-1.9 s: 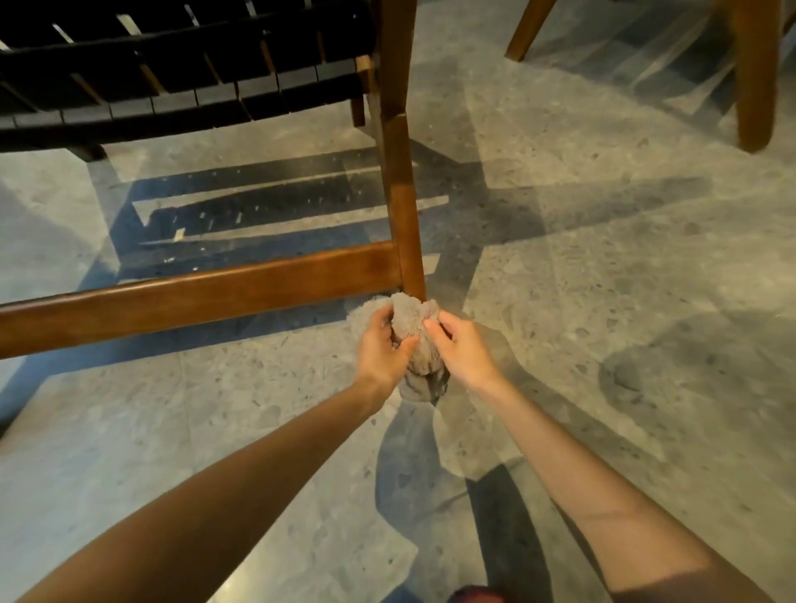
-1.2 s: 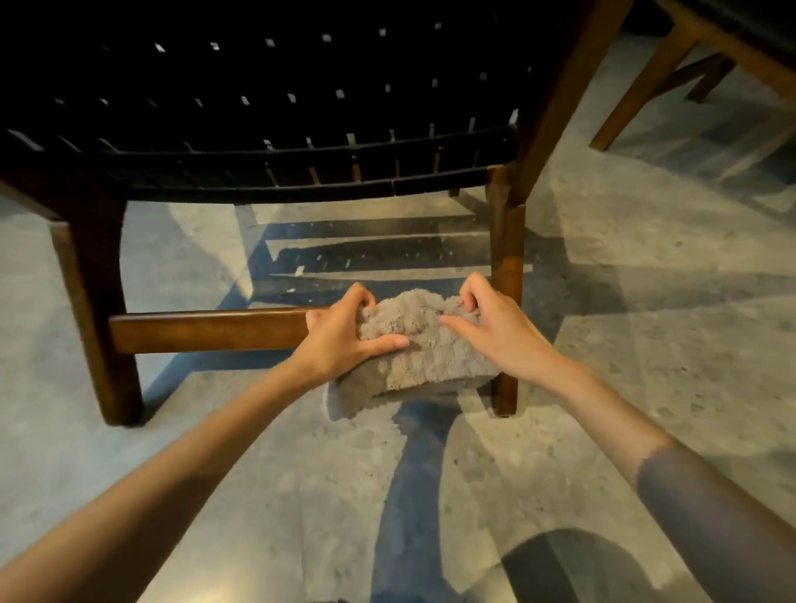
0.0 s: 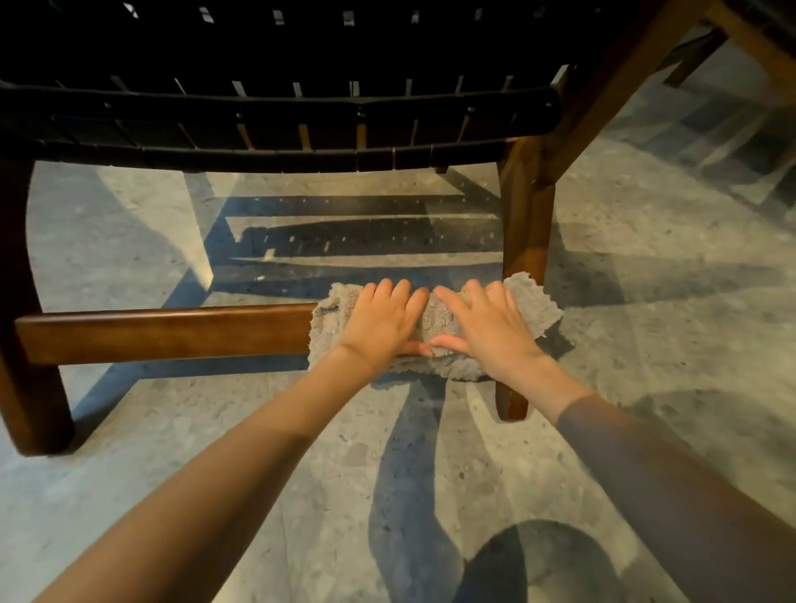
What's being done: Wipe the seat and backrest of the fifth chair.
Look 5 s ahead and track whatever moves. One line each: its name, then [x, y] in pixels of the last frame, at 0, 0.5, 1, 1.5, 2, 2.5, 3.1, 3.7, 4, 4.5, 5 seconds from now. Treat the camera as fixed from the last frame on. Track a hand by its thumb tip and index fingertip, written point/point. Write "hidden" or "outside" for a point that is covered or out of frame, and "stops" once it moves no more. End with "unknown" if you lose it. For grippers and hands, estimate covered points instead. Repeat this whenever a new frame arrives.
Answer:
gray fluffy cleaning cloth: [433, 328] [340, 328] [131, 336] [279, 331] [415, 326] [409, 349] [420, 363] [407, 358] [328, 360] [124, 371] [293, 363]
left hand: [436, 341]/[422, 280] [339, 340]/[330, 286] [107, 345]/[110, 305] [278, 346]/[254, 297] [409, 330]/[406, 283] [381, 349]/[386, 328] [390, 367]/[384, 359] [387, 360]/[406, 354] [307, 367]/[320, 352] [94, 375]/[77, 362] [278, 368]/[259, 347]
right hand: [432, 339]/[438, 286] [341, 337]/[348, 286] [125, 345]/[136, 294] [278, 343]/[280, 289] [424, 337]/[430, 290] [448, 351]/[446, 325] [440, 363]/[457, 365] [466, 349]/[477, 341] [385, 357]/[405, 343] [188, 369]/[203, 353] [354, 364]/[351, 359]

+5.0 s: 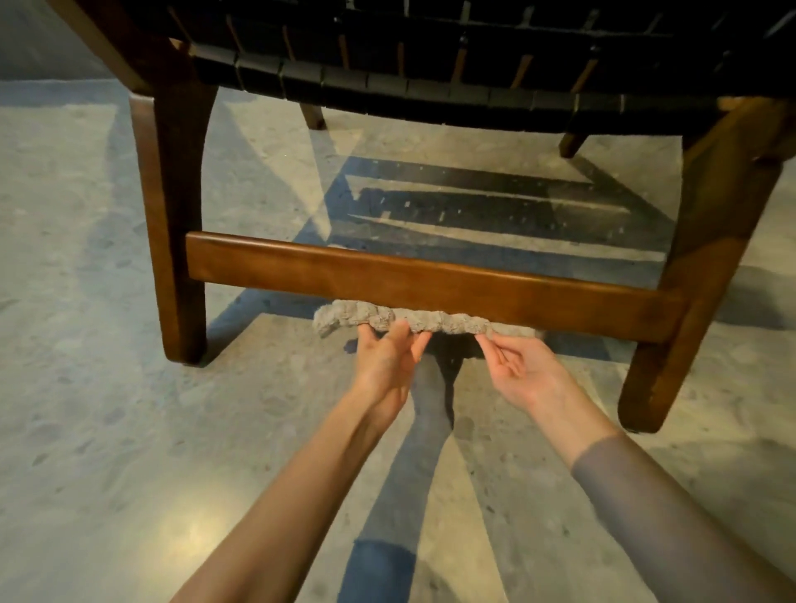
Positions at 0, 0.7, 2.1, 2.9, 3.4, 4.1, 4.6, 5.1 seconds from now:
gray fluffy cleaning cloth: [423, 321] [586, 312] [32, 90] hidden hidden outside [99, 46] [149, 105]
left hand: [410, 323]/[392, 299] [539, 336]/[525, 306] outside unknown
right hand: [487, 334]/[477, 329] [644, 316]/[678, 284] outside unknown

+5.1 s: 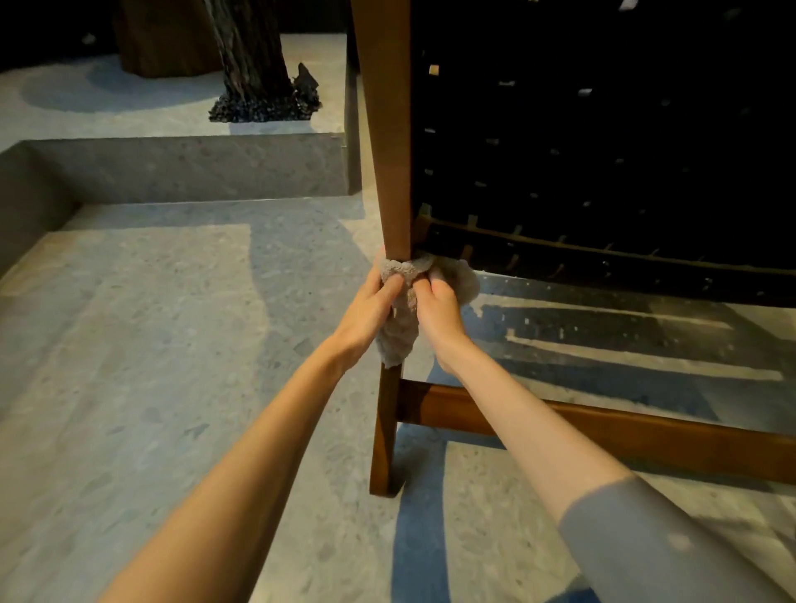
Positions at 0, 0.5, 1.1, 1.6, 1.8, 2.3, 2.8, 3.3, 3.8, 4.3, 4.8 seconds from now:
gray fluffy cleaning cloth: [408, 296] [399, 361] [399, 326] [396, 391] [395, 396] [409, 428] [433, 425] [448, 407] [482, 417] [437, 394] [415, 339]
left hand: [398, 276]/[408, 257] [396, 332]/[406, 323] [391, 305]/[400, 295] [388, 383]/[396, 384] [385, 407]/[389, 412] [378, 471]/[381, 482] [407, 424]/[393, 388] [414, 408]/[410, 366] [450, 404]/[438, 357] [397, 399]/[378, 353] [373, 377]/[382, 321]
right hand: [419, 278]/[409, 265] [406, 334]/[393, 334] [402, 295]/[399, 298] [396, 367]/[404, 365] [397, 388]/[410, 346] [391, 466]/[398, 423] [446, 407]/[478, 365] [427, 423]/[440, 363] [462, 430]/[477, 371] [451, 377]/[445, 353] [405, 334]/[421, 317]

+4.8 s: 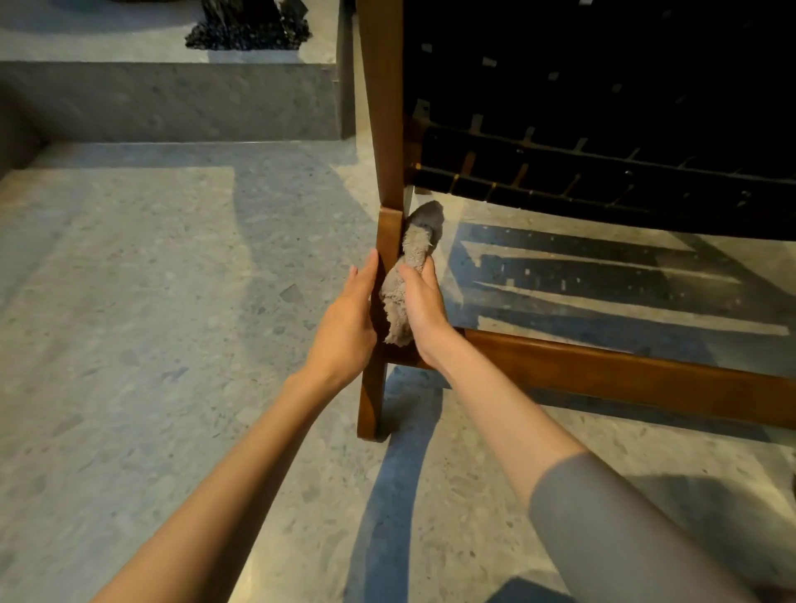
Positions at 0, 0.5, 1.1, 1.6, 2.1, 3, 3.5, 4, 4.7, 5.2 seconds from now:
gray fluffy cleaning cloth: [408, 274] [414, 255] [427, 222] [471, 252] [461, 138] outside outside outside [743, 257] hidden
left hand: [362, 311]/[372, 248] [359, 323]/[374, 250] [399, 292]/[398, 224] [395, 242]/[391, 189] [386, 214]/[378, 156] [769, 203]/[792, 127] [757, 242]/[747, 204] [749, 240]/[787, 161] [757, 206]/[733, 177] unknown
right hand: [398, 266]/[416, 251] [404, 265]/[420, 243] [446, 209]/[429, 199] [467, 221]/[479, 209] [449, 158]/[428, 110] outside outside outside [728, 261]/[744, 171] unknown

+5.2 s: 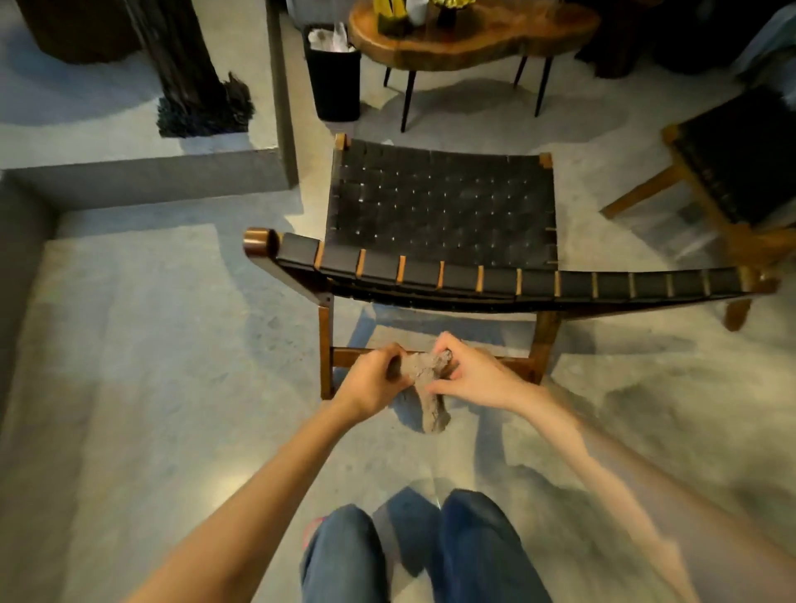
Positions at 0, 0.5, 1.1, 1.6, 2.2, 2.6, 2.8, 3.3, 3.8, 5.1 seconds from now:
gray fluffy cleaning cloth: [425, 383] [191, 318] [105, 51] [135, 2] outside [246, 58] [280, 95] [332, 158] [330, 174] [309, 269]
left hand: [410, 377]/[405, 365] [134, 281]/[139, 274] outside outside outside [254, 14]/[262, 22] [292, 58]/[297, 65] [343, 136]/[348, 129] [339, 153]/[352, 150] [319, 264]/[336, 269]
right hand: [424, 387]/[432, 361] [255, 297]/[248, 274] [154, 48]/[165, 41] [173, 23]/[177, 25] [207, 27]/[232, 22] [263, 70]/[268, 78] [297, 102]/[299, 102] [334, 166]/[344, 168] [334, 190]/[336, 191] [299, 286]/[302, 286]

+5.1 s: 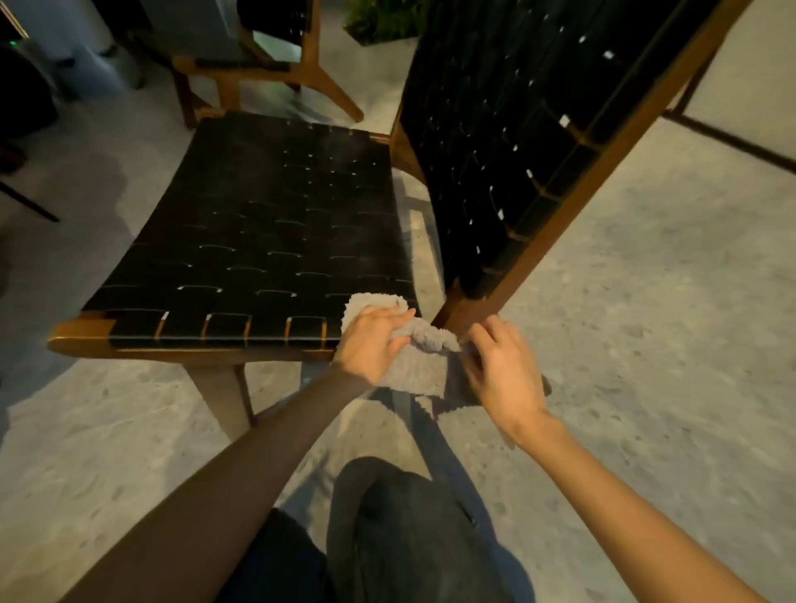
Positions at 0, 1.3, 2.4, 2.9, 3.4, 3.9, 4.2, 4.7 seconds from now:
gray fluffy cleaning cloth: [417, 354] [615, 102] [451, 378] [479, 371] [504, 385] [437, 375] [354, 355] [214, 342]
left hand: [409, 331]/[413, 303] [629, 87]/[619, 69] [430, 375]/[416, 375] [481, 368]/[451, 357] [515, 391]/[485, 376] [412, 375]/[403, 371] [329, 372]/[316, 368] [168, 365]/[150, 364]
right hand: [465, 353]/[464, 346] [680, 69]/[696, 60] [488, 337]/[488, 333] [496, 360]/[497, 339] [517, 375]/[523, 358] [452, 365]/[459, 354] [368, 347]/[362, 318] [213, 341]/[193, 320]

